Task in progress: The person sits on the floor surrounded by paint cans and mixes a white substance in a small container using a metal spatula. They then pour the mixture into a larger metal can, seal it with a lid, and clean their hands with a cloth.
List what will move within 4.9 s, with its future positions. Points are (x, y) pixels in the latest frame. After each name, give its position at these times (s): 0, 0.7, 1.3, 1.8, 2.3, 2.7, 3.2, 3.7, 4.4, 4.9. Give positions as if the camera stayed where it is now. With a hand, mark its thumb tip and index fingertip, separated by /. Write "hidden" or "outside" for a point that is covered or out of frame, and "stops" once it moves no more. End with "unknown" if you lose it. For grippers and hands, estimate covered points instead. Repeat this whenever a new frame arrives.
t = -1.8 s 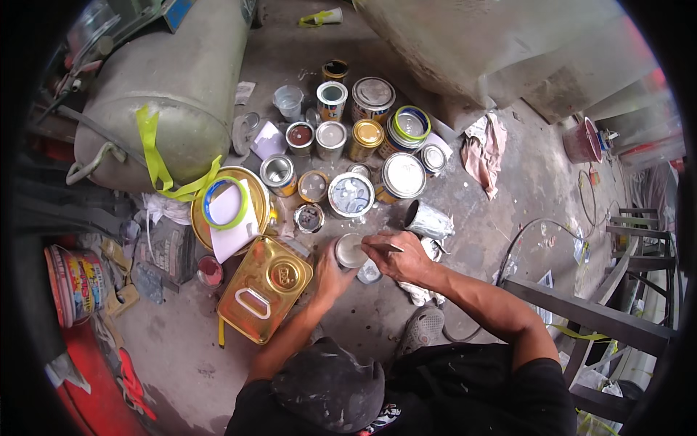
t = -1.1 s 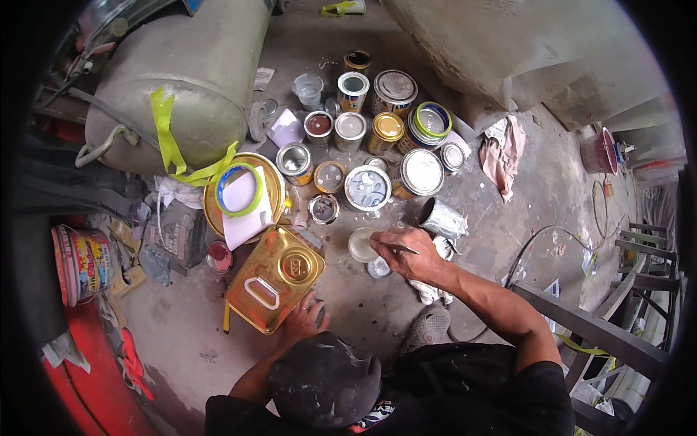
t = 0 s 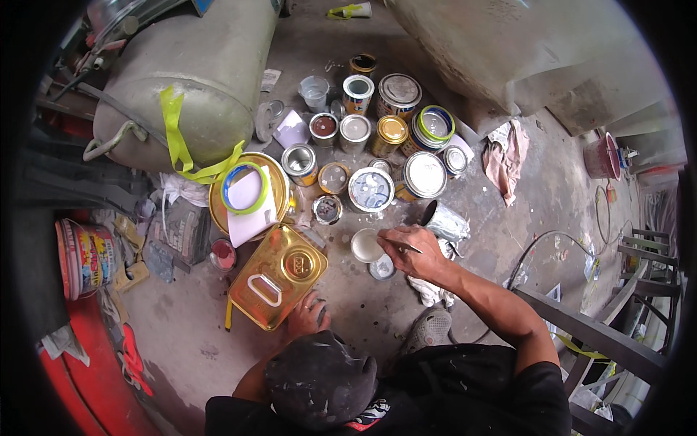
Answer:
long flat metal spatula: (399, 244) (408, 252) (400, 251) (399, 253) (400, 251) (398, 251) (455, 221) (409, 248) (395, 257) (398, 253)
right hand: (383, 243)/(381, 236) (389, 252)/(388, 246) (384, 255)/(382, 245) (383, 253)/(382, 246) (383, 252)/(383, 244) (381, 251)/(382, 244) (450, 217)/(445, 220) (400, 254)/(399, 244) (387, 263)/(376, 248) (389, 260)/(378, 244)

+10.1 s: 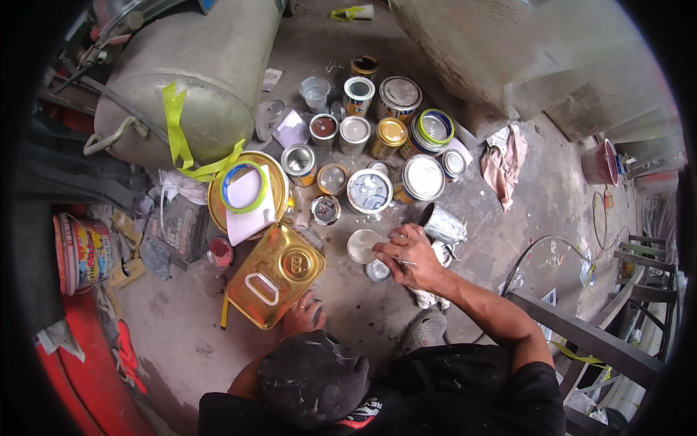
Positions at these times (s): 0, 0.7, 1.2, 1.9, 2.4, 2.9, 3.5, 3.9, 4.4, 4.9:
long flat metal spatula: (392, 257) (392, 257) (395, 251) (405, 236) (445, 220) (391, 278) (389, 260) (389, 261) (384, 263) (373, 255)
right hand: (386, 262)/(375, 249) (389, 264)/(375, 247) (381, 256)/(375, 247) (389, 244)/(386, 238) (442, 218)/(433, 216) (386, 278)/(369, 260) (389, 271)/(371, 250) (386, 266)/(373, 252) (385, 269)/(370, 249) (374, 262)/(367, 249)

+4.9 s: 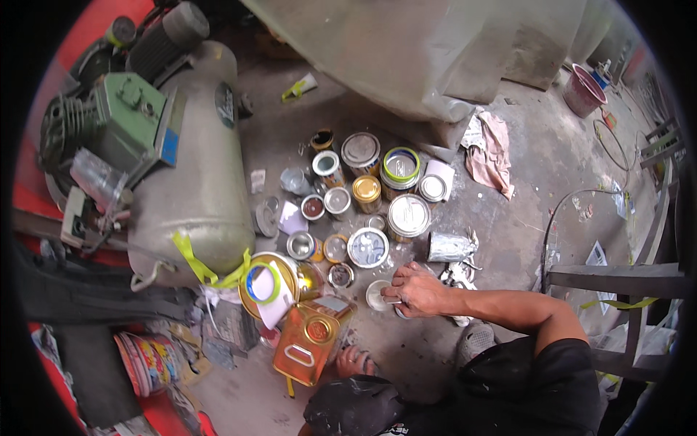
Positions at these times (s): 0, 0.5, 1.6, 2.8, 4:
long flat metal spatula: (393, 300) hidden (386, 298) (395, 300) (412, 303)
right hand: (397, 305)/(385, 297) (390, 307)/(382, 299) (390, 304)/(384, 299) (395, 301)/(388, 295) (415, 311)/(387, 297)

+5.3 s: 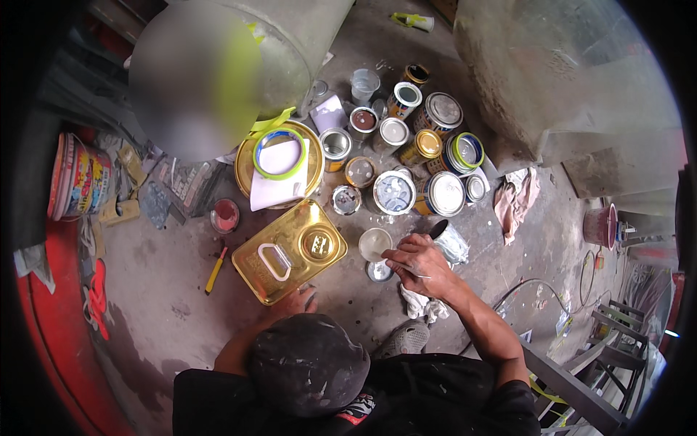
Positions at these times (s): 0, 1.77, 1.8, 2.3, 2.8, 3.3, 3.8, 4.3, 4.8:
right hand: (400, 274)/(387, 254) (390, 259)/(387, 249) (391, 259)/(387, 249) (390, 258)/(387, 250) (393, 270)/(384, 249) (395, 269)/(384, 248) (391, 270)/(382, 249) (391, 269)/(382, 248) (391, 263)/(384, 245)

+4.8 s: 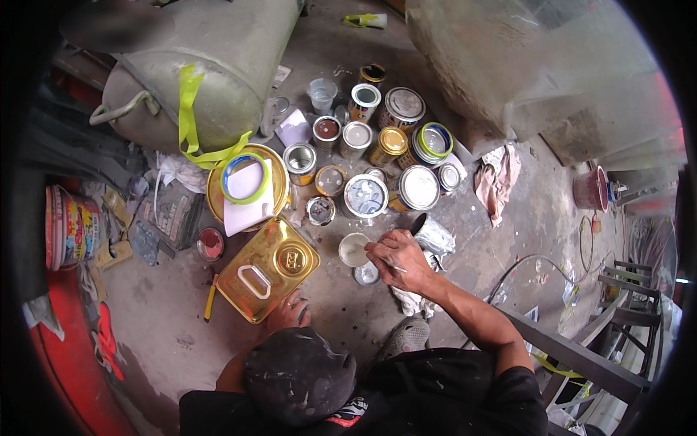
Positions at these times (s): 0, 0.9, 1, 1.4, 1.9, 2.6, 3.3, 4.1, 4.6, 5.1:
long flat metal spatula: (386, 262) (383, 264) (386, 262) (378, 265) hidden hidden (366, 227) (376, 236) (371, 235) (382, 232)
white folded paper sheet: (456, 166) (456, 166) (456, 166) (456, 166) (456, 166) (456, 166) (456, 166) (468, 185) (485, 195) (506, 209)
left hand: (307, 316)/(305, 304) (308, 317)/(305, 305) (308, 317)/(305, 305) (306, 315)/(303, 304) (287, 309)/(286, 297) (250, 260)/(235, 230) (376, 230)/(372, 219) (378, 238)/(372, 226) (379, 238)/(373, 231) (393, 231)/(386, 226)
right hand: (374, 265)/(363, 249) (375, 264)/(366, 250) (376, 260)/(369, 248) (370, 267)/(362, 253) (347, 253)/(349, 250) (327, 244)/(325, 237) (375, 231)/(377, 225) (475, 198)/(471, 195) (507, 215)/(499, 208) (530, 215)/(524, 198)

